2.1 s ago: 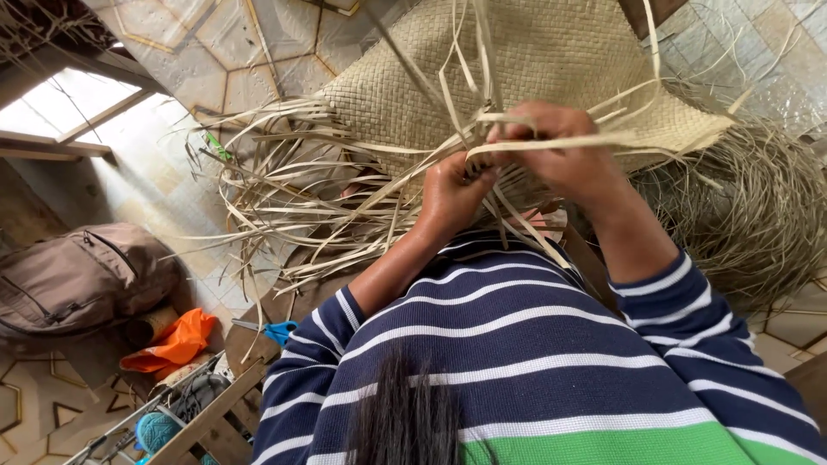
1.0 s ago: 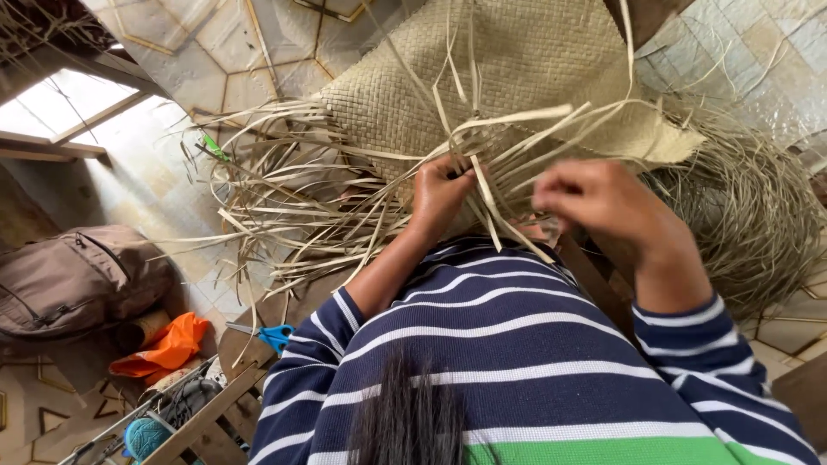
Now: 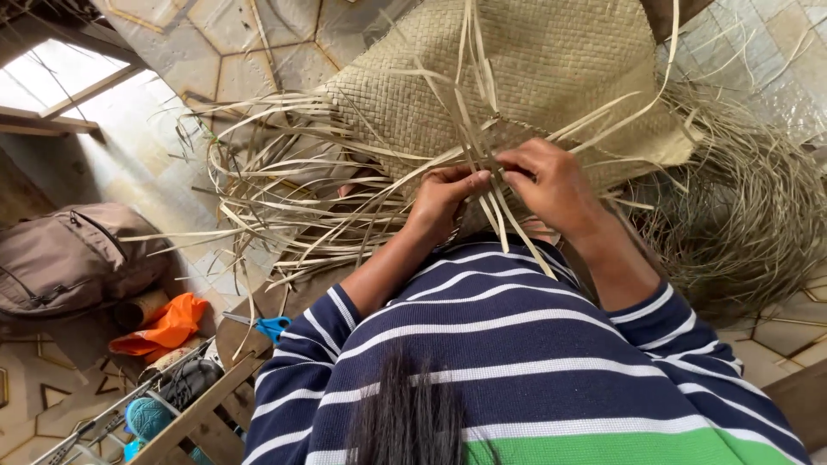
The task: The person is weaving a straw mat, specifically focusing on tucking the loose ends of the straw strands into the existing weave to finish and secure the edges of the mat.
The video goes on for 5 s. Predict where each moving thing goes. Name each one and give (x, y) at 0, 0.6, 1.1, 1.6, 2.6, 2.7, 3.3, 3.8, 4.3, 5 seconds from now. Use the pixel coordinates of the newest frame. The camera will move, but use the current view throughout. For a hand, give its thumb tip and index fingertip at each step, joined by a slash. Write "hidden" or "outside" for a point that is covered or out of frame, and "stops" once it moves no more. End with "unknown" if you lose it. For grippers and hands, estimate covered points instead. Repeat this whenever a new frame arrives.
left hand: (504, 172)/(495, 168) (507, 158)/(500, 133) (482, 155)/(472, 120) (433, 228)/(452, 240) (378, 142)/(391, 113) (454, 173)/(446, 155) (413, 187)/(411, 191) (469, 195)/(473, 192) (479, 200)/(485, 188) (479, 195)/(478, 185)
right hand: (504, 177)/(495, 160) (491, 156)/(502, 153) (482, 165)/(471, 163) (491, 164)/(493, 158) (500, 170)/(502, 167) (496, 175)/(497, 170) (497, 182)/(498, 177) (527, 173)/(537, 122) (521, 186)/(528, 172) (528, 180)/(530, 159)

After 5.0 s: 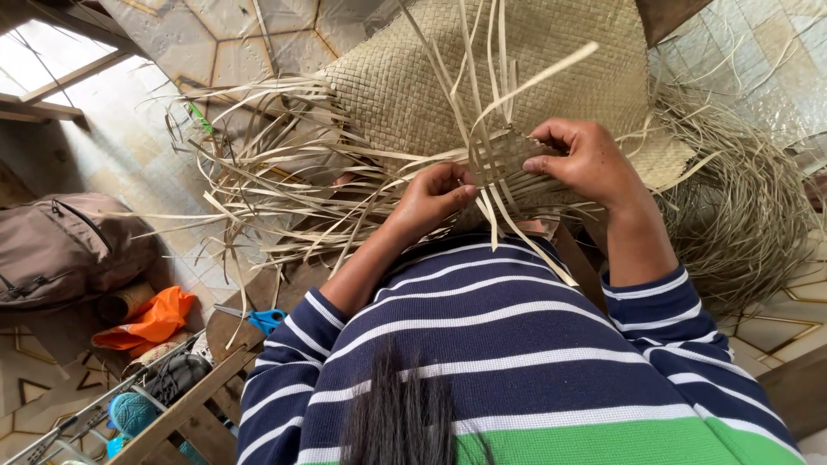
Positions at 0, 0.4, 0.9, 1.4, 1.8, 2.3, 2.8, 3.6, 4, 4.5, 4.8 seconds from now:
left hand: (477, 189)/(476, 179) (472, 194)/(470, 187) (473, 202)/(480, 193) (485, 200)/(478, 200) (488, 209)/(470, 197) (485, 205)/(465, 207) (489, 204)/(470, 217) (486, 198)/(473, 213) (491, 225)/(468, 218) (479, 204)/(478, 199) (482, 201)/(476, 200)
right hand: (526, 174)/(528, 154) (501, 179)/(502, 171) (483, 207)/(480, 210) (478, 181)/(477, 180) (472, 174)/(475, 174) (470, 179)/(474, 176) (494, 182)/(496, 177) (478, 180)/(482, 179) (474, 175)/(480, 179) (479, 180)/(488, 175) (483, 181)/(485, 181)

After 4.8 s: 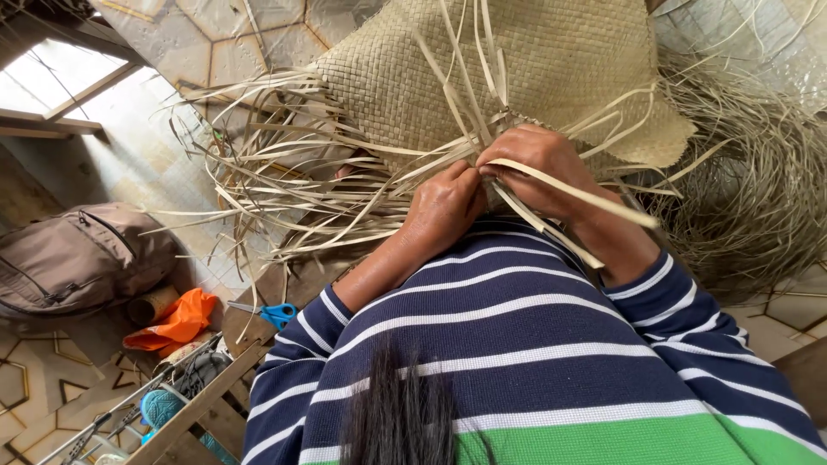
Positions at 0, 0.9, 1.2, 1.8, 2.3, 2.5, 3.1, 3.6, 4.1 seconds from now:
left hand: (481, 189)/(474, 189) (487, 191)/(487, 190) (489, 187)/(493, 181) (486, 191)/(483, 182) (490, 180)/(488, 172) (492, 175)/(492, 164) (506, 183)/(505, 172) (503, 182)/(501, 174) (504, 175)/(499, 176)
right hand: (478, 168)/(480, 169) (497, 189)/(495, 184) (496, 205)/(493, 200) (497, 205)/(491, 199) (511, 159)/(515, 146) (509, 166)/(517, 160) (498, 168)/(510, 162) (497, 167)/(510, 166) (519, 215)/(510, 204)

